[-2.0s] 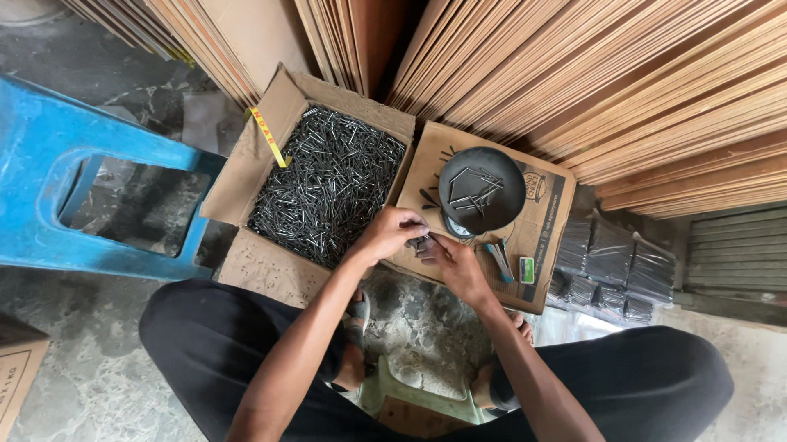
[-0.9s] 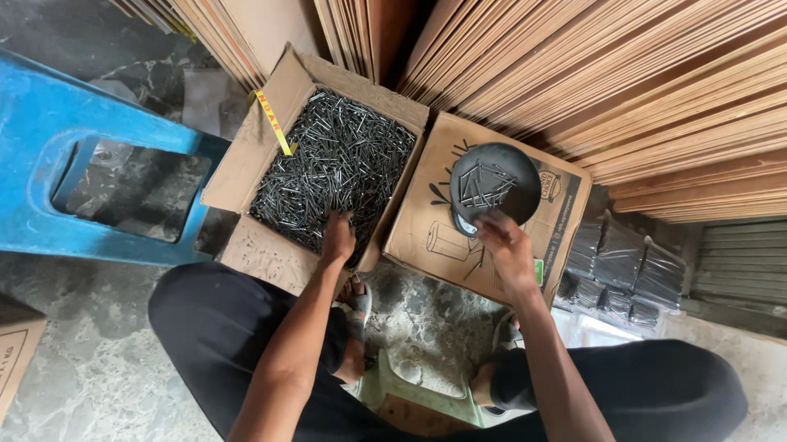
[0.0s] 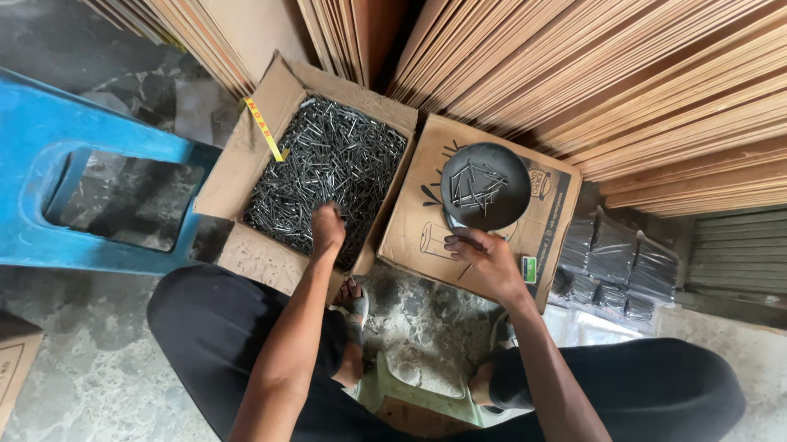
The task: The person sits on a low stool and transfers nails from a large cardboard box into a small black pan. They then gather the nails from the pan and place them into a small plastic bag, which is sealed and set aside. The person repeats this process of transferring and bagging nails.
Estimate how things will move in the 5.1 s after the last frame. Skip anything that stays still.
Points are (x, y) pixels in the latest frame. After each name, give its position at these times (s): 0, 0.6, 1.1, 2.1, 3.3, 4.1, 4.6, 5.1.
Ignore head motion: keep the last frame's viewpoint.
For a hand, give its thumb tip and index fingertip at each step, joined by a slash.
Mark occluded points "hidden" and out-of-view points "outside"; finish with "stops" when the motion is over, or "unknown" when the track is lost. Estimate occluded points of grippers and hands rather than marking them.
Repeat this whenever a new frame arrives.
small bunch of nails: (333, 207) (455, 230) (481, 223) hidden hidden hidden hidden hidden
small bunch of nails: hidden hidden hidden (342, 221) (465, 226) (476, 223) hidden hidden
left hand: (342, 220)/(344, 217) (453, 232)/(459, 222) (391, 191)/(392, 187) (348, 238)/(349, 225) (455, 231)/(457, 223) (425, 203)/(424, 197) (345, 239)/(340, 224) (346, 240)/(346, 231)
right hand: (458, 248)/(454, 232) (451, 241)/(447, 232) (490, 225)/(498, 221) (435, 263)/(427, 250) (473, 225)/(467, 218) (482, 229)/(487, 220) (470, 228)/(473, 208) (444, 254)/(436, 240)

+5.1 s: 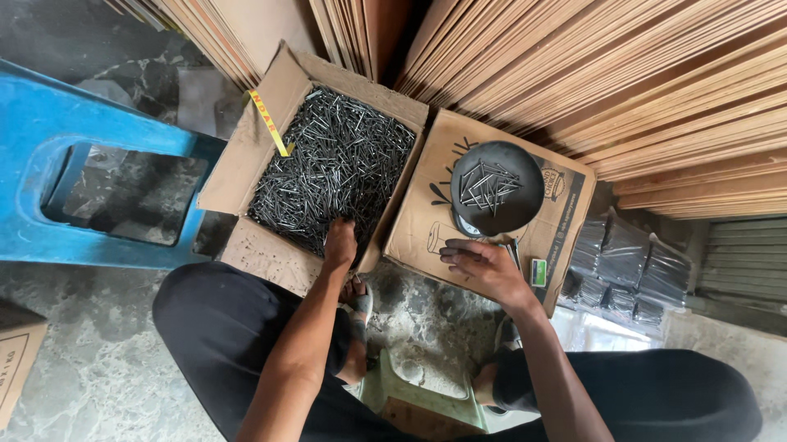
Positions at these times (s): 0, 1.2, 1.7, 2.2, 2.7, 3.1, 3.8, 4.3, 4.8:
small bunch of nails: (344, 221) (462, 220) (479, 224) (479, 226) (498, 219) hidden hidden hidden hidden
small bunch of nails: hidden hidden hidden hidden hidden hidden (346, 202) (456, 223) (469, 226)
left hand: (351, 235)/(351, 227) (459, 220)/(460, 209) (470, 229)/(470, 210) (475, 232)/(477, 222) (333, 203)/(334, 201) (341, 233)/(341, 226) (351, 203)/(351, 204) (457, 225)/(461, 219) (470, 229)/(463, 219)
right hand: (454, 259)/(447, 243) (477, 234)/(471, 223) (483, 228)/(485, 225) (480, 229)/(481, 223) (502, 220)/(500, 216) (464, 244)/(464, 229) (455, 248)/(452, 236) (451, 249)/(456, 231) (475, 240)/(471, 234)

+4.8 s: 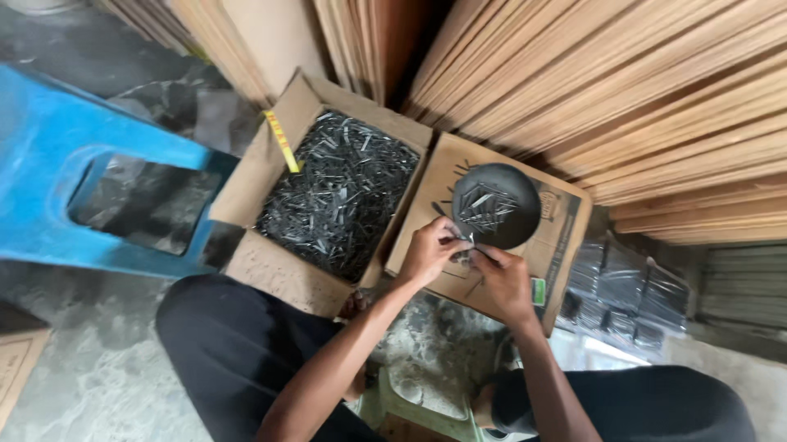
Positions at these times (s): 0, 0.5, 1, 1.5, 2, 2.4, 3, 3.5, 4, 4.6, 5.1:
small bunch of nails: (467, 242) (488, 235) hidden hidden hidden hidden hidden hidden hidden hidden hidden
small bunch of nails: hidden hidden hidden hidden (343, 220) (385, 209) (469, 246) (482, 237) hidden hidden hidden
small bunch of nails: hidden hidden hidden hidden hidden hidden hidden hidden hidden (346, 228) (437, 223)
left hand: (469, 245)/(462, 235) (401, 203)/(393, 206) (354, 249)/(352, 226) (357, 246)/(355, 238) (343, 223)/(348, 223) (389, 216)/(388, 209) (456, 228)/(449, 204) (355, 243)/(357, 234) (353, 254)/(356, 239) (357, 237)/(359, 233) (432, 235)/(438, 229)
right hand: (474, 255)/(469, 250) (482, 245)/(487, 230) (463, 259)/(462, 242) (461, 259)/(458, 246) (460, 262)/(456, 250) (457, 260)/(454, 245) (472, 254)/(469, 247) (477, 249)/(477, 234) (425, 292)/(423, 290) (435, 291)/(424, 281) (456, 261)/(469, 231)

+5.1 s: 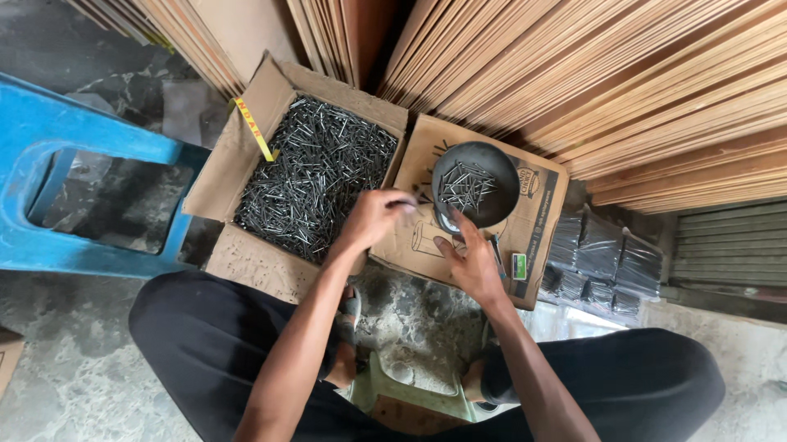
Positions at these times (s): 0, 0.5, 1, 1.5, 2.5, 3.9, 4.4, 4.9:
small bunch of nails: (416, 203) (443, 224) (446, 223) (481, 207) hidden hidden hidden hidden
small bunch of nails: hidden hidden hidden hidden hidden (442, 236) (458, 225) (481, 207)
left hand: (412, 216)/(417, 209) (438, 230)/(445, 221) (447, 227)/(450, 210) (341, 224)/(344, 217) (346, 223)/(346, 206) (435, 242)/(439, 227) (454, 234)/(458, 209) (354, 196)/(349, 187)
right hand: (437, 239)/(448, 209) (428, 244)/(431, 231) (445, 241)/(441, 239) (468, 225)/(477, 202) (437, 247)/(431, 235) (436, 252)/(438, 229) (463, 238)/(464, 229) (473, 224)/(484, 208)

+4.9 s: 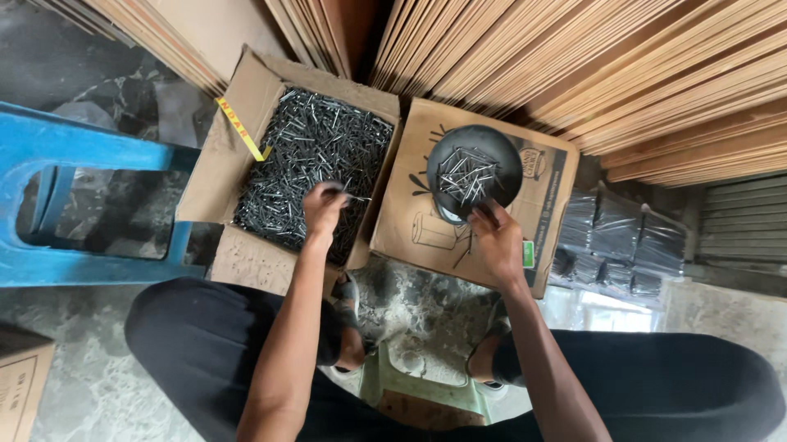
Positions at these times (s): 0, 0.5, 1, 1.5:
small bunch of nails: hidden (330, 202) (440, 215) (473, 203)
left hand: (348, 193)/(342, 183) (337, 203)/(340, 202) (437, 221)/(441, 203) (345, 240)/(338, 219)
right hand: (470, 219)/(482, 200) (455, 231)/(456, 215) (441, 231)/(441, 221) (465, 229)/(469, 205)

